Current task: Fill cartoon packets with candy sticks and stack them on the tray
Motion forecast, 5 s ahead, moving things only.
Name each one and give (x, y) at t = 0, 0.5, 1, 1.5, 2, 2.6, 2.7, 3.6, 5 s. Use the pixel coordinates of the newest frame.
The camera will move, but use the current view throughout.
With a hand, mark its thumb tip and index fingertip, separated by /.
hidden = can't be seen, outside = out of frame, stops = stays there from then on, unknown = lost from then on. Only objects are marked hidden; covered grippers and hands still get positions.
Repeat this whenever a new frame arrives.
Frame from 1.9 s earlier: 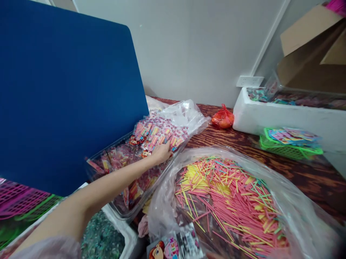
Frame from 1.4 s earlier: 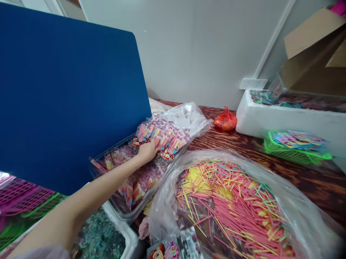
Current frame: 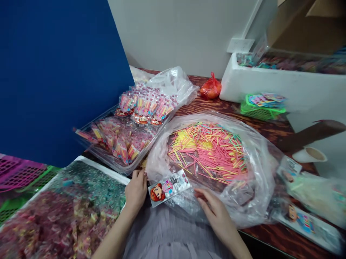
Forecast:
cartoon candy packet: (169, 188) (169, 188) (175, 185) (180, 183) (184, 190) (181, 190) (182, 189) (182, 184) (183, 180)
bunch of candy sticks: hidden hidden hidden hidden (212, 157) (214, 155) (215, 154) (215, 170) (191, 171)
left hand: (144, 176)/(145, 171) (145, 173)/(147, 175) (173, 184)/(172, 176) (180, 179)/(179, 184) (182, 177)/(182, 181) (177, 174)/(181, 174) (177, 174)/(180, 174) (183, 174)/(187, 175) (187, 172)/(186, 173)
right hand: (200, 199)/(194, 192) (202, 198)/(196, 191) (196, 173)/(190, 167) (208, 161)/(203, 160) (207, 164)/(205, 163) (212, 159)/(207, 161) (212, 157)/(210, 158) (214, 168)/(212, 168) (197, 169)/(193, 170)

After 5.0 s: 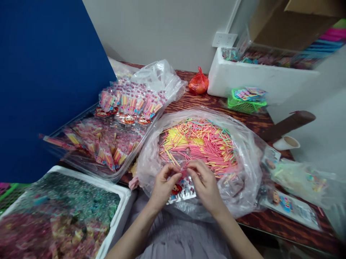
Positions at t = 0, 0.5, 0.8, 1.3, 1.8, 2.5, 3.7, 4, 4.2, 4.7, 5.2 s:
cartoon candy packet: (178, 181) (177, 175) (178, 171) (179, 170) (167, 157) (172, 155) (172, 159) (163, 153) (164, 155) (168, 151) (168, 151)
bunch of candy sticks: (185, 171) (183, 165) (183, 160) (182, 159) (167, 150) (172, 150) (172, 153) (162, 147) (163, 150) hidden hidden
left hand: (181, 173)/(180, 174) (180, 167)/(177, 167) (181, 163)/(177, 163) (182, 163)/(179, 158) (164, 144)/(164, 146) (173, 145)/(172, 145) (171, 145)/(175, 143) (160, 138)/(163, 139) (162, 142)/(158, 136) (174, 158)/(174, 151) (177, 160)/(180, 157)
right hand: (191, 169)/(187, 171) (186, 166)/(183, 164) (187, 161)/(185, 154) (187, 157)/(183, 155) (187, 161)/(184, 151) (185, 146)/(180, 142) (183, 148)/(172, 145) (206, 157)/(200, 154) (200, 162)/(199, 156) (198, 156)/(196, 154) (200, 147)/(200, 151)

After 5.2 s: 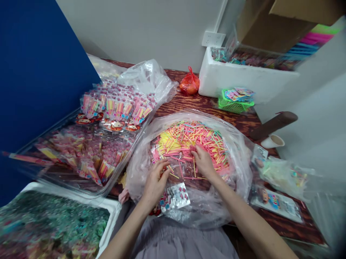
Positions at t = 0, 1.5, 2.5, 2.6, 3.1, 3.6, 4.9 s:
cartoon candy packet: (169, 198) (175, 197) (167, 194) (167, 193) (161, 191) (169, 185) (173, 188)
bunch of candy sticks: (194, 150) (194, 176) (202, 166) (201, 167) (199, 169) (197, 169) (191, 155)
left hand: (169, 168)/(172, 165) (173, 185)/(172, 190) (163, 176)/(165, 176) (163, 176)/(165, 175) (157, 173)/(158, 173) (168, 170)/(171, 168) (176, 173)/(181, 174)
right hand: (193, 152)/(193, 155) (191, 177)/(189, 177) (198, 164)/(193, 162) (197, 166)/(192, 165) (196, 170)/(190, 168) (194, 170)/(189, 168) (192, 149)/(190, 149)

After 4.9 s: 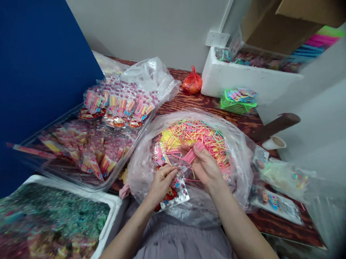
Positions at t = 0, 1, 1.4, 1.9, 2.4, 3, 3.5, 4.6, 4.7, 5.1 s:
cartoon candy packet: (174, 183) (171, 175) (166, 171) (161, 159) stops
bunch of candy sticks: (193, 152) (175, 167) (168, 166) (160, 153) (160, 154) hidden hidden hidden hidden hidden
bunch of candy sticks: hidden hidden hidden (219, 158) (217, 158) (218, 157) (209, 170) (206, 180) stops
left hand: (177, 170)/(182, 171) (169, 167)/(170, 162) (165, 159)/(164, 154) (155, 146)/(154, 147) (157, 149)/(147, 141) (175, 163)/(175, 154) (202, 175)/(203, 161) (180, 188)/(181, 182) (175, 191)/(174, 180) (174, 187)/(172, 190)
right hand: (193, 146)/(191, 147) (179, 160)/(174, 155) (178, 167)/(183, 144) (215, 164)/(211, 158) (213, 163)/(211, 161) (214, 159)/(213, 163) (205, 171)/(205, 174) (205, 181)/(202, 182) stops

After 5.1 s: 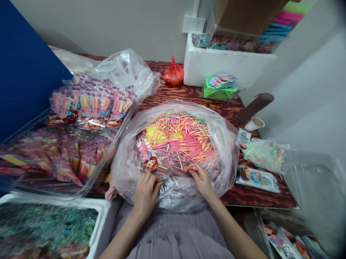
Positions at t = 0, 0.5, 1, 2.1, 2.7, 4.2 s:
cartoon candy packet: (164, 188) (163, 188) (159, 183) (160, 182) (160, 178) (146, 155)
bunch of candy sticks: (191, 168) (191, 168) (190, 169) (183, 143) (174, 157) (151, 151)
left hand: (161, 180)/(159, 184) (158, 182)/(163, 173) (157, 171)/(158, 178) (167, 167)/(171, 167) (167, 167)/(171, 163) (145, 149)/(147, 146)
right hand: (190, 169)/(187, 171) (190, 169)/(186, 171) (189, 170)/(186, 171) (185, 136)/(184, 137) (172, 151)/(170, 153) (173, 155)/(170, 144)

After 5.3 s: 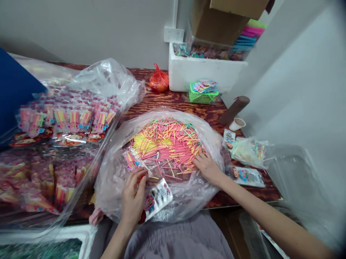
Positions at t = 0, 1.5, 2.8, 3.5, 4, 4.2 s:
cartoon candy packet: (154, 201) (163, 194) (160, 193) (161, 192) stops
bunch of candy sticks: (198, 157) (184, 174) (180, 175) (180, 171) (177, 171) (181, 169)
left hand: (144, 178)/(148, 174) (162, 180)/(163, 184) (153, 178)/(158, 174) (156, 179)/(160, 178) (161, 182)/(164, 183) (159, 183)/(162, 184)
right hand: (196, 164)/(193, 165) (182, 176)/(179, 178) (178, 176)/(174, 180) (178, 171)/(175, 174) (178, 176)/(174, 177) (184, 172)/(182, 175)

